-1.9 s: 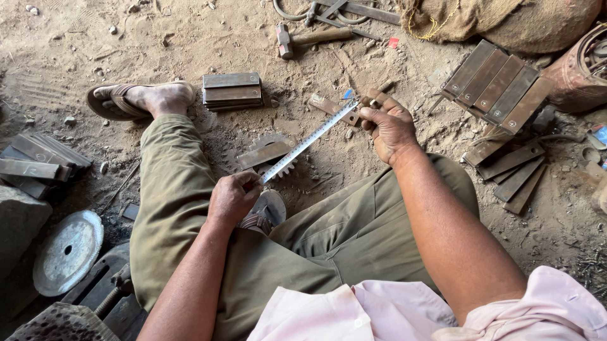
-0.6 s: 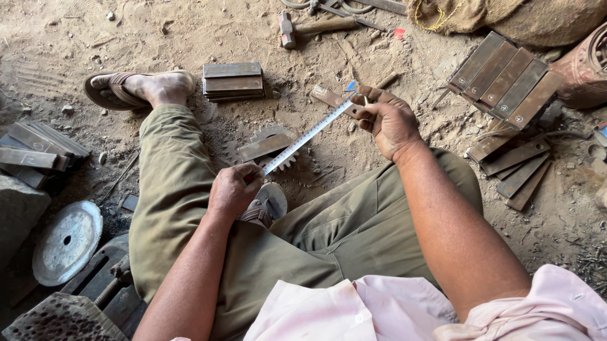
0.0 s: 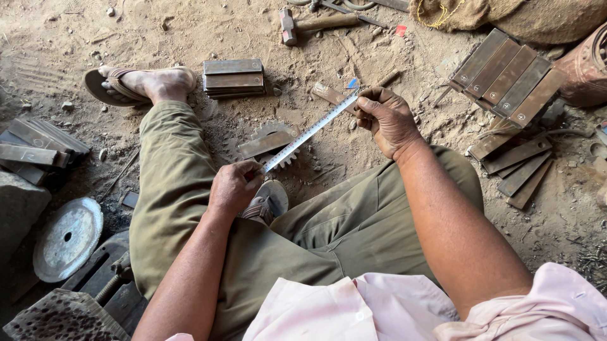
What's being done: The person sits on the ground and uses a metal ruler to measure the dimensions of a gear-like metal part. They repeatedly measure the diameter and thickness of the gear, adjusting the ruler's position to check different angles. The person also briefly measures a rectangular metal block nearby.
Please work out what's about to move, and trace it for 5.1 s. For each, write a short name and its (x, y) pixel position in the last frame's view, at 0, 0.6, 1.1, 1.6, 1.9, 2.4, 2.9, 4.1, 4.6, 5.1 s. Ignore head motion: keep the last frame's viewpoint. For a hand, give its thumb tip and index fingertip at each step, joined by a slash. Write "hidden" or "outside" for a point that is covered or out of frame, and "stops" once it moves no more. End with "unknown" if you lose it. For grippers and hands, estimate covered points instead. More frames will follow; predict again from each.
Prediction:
steel tape measure: (307, 134) (307, 134) (309, 133) (310, 133) (310, 132) (310, 131) (310, 133) (271, 119) (259, 122) (259, 121)
small white chalk piece: (367, 97) (367, 97) (424, 75) (419, 75) (419, 75) (416, 74) (416, 75) (353, 99) (312, 104) (305, 99)
right hand: (363, 99)/(362, 95) (393, 86)/(362, 86) (448, 77)/(426, 60) (446, 77)/(422, 61) (445, 77)/(421, 60) (442, 77)/(419, 58) (441, 77)/(417, 57) (346, 98)/(344, 91) (306, 108)/(303, 103) (306, 102)/(297, 95)

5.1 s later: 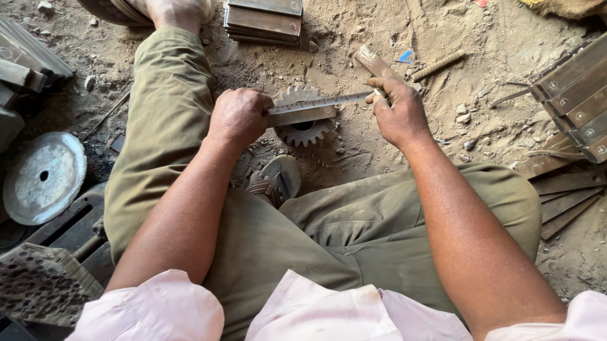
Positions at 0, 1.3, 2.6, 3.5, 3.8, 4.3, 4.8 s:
steel tape measure: (317, 103) (314, 105) (323, 87) (323, 88) (343, 116) (335, 121) (331, 116)
flat rectangular metal plate: (302, 117) (302, 117) (302, 117) (288, 114) (284, 120) stops
left hand: (273, 119)/(270, 110) (262, 114)/(265, 111) (256, 103)/(260, 102) (265, 136)/(270, 131) (278, 156)/(287, 148) (276, 157)/(289, 143) (272, 155)/(286, 144)
right hand: (378, 97)/(369, 85) (369, 93)/(370, 86) (354, 100)/(350, 94) (299, 148)/(319, 145) (358, 146)/(363, 144) (356, 137)/(351, 135) (340, 131)/(338, 123)

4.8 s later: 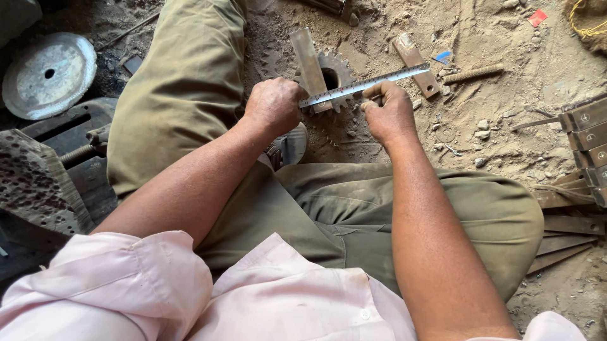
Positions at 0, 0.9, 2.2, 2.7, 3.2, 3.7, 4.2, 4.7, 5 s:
steel tape measure: (360, 86) (359, 58) (369, 89) (366, 88) (364, 87) stops
flat rectangular metal plate: (310, 69) (310, 64) (316, 55) stops
small white chalk piece: hidden hidden hidden (361, 114) (347, 107) (343, 103) (337, 105) (340, 104) (342, 103)
left hand: (289, 107)/(306, 101) (291, 90)/(304, 84) (301, 100)/(312, 93) (294, 100)/(312, 91) (293, 99)/(311, 90) stops
right hand: (364, 105)/(364, 97) (334, 106)/(339, 104) (367, 115)/(365, 111) (366, 113)/(362, 104) (345, 113)/(347, 109) (341, 109)/(345, 109) (335, 110)/(338, 108) (338, 110)/(342, 108) (341, 110)/(343, 109)

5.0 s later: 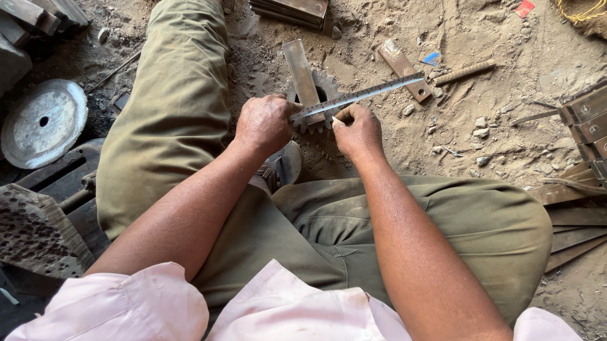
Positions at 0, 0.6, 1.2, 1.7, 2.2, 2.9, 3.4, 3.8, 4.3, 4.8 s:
steel tape measure: (353, 98) (353, 98) (353, 97) (353, 96) (351, 94) (350, 93) (352, 94) (352, 93) (301, 39) (349, 66)
flat rectangular metal plate: (303, 81) (303, 81) (303, 81) (303, 81) (303, 81) (303, 81) (303, 81) (303, 81) (299, 89) (299, 109)
small white chalk piece: (335, 118) (335, 119) (334, 118) (332, 117) (316, 113) (312, 113) (313, 113) (314, 117) hidden hidden
left hand: (283, 122)/(300, 108) (281, 123)/(300, 108) (282, 122)/(300, 108) (281, 121)/(299, 107) (284, 121)/(298, 106) (282, 119)/(297, 106) (282, 120)/(297, 106) (281, 120)/(297, 106) (258, 84)/(262, 80) (273, 100)/(281, 90)
right hand: (335, 125)/(337, 123) (335, 124)/(337, 123) (334, 124)/(336, 121) (331, 123)/(334, 120) (314, 119)/(318, 117) (312, 118)/(315, 117) (314, 119)/(316, 119) (317, 121)/(319, 122) (301, 129)/(319, 122) (322, 124)/(322, 103)

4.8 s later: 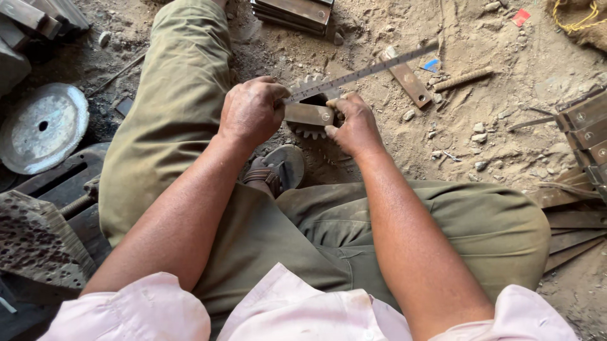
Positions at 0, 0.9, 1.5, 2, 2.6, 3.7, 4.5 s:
steel tape measure: (357, 75) (343, 111) (346, 110) (337, 107) stops
small white chalk piece: hidden (397, 113) (383, 109) (372, 106) (341, 113) (334, 113) (347, 100)
left hand: (281, 105)/(288, 96) (288, 103)/(300, 105) (289, 103)/(299, 107) stops
right hand: (327, 130)/(327, 110) (387, 115)/(392, 109) (396, 110)/(389, 105) (373, 115)/(374, 110) (341, 118)/(345, 119) (335, 119)/(338, 119) (351, 106)/(353, 108)

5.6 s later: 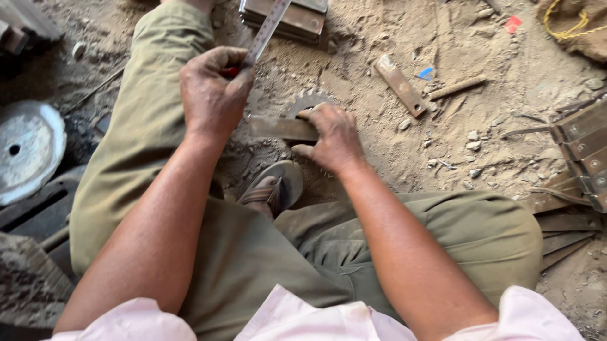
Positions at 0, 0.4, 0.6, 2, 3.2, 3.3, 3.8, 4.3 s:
steel tape measure: (267, 31) outside outside outside outside outside (352, 108) (350, 136)
flat rectangular metal plate: (284, 129) (289, 121) (351, 105) hidden hidden hidden hidden hidden
flat rectangular metal plate: hidden hidden hidden hidden (326, 8) (328, 62) (324, 131) (324, 131)
small white chalk piece: hidden hidden hidden outside hidden hidden (389, 138) hidden
left hand: (247, 67)/(249, 60) (260, 65)/(257, 50) (259, 64)/(256, 53) (272, 80)/(267, 69) (260, 45)/(259, 36) (263, 55)/(262, 47) (284, 137)/(290, 128) (289, 152)/(308, 141)
right hand: (293, 153)/(301, 115) (306, 141)/(315, 122) (359, 122)/(374, 110) outside (336, 75)/(345, 59) (331, 113)/(342, 100) (372, 142)/(383, 131) (383, 131)/(379, 127)

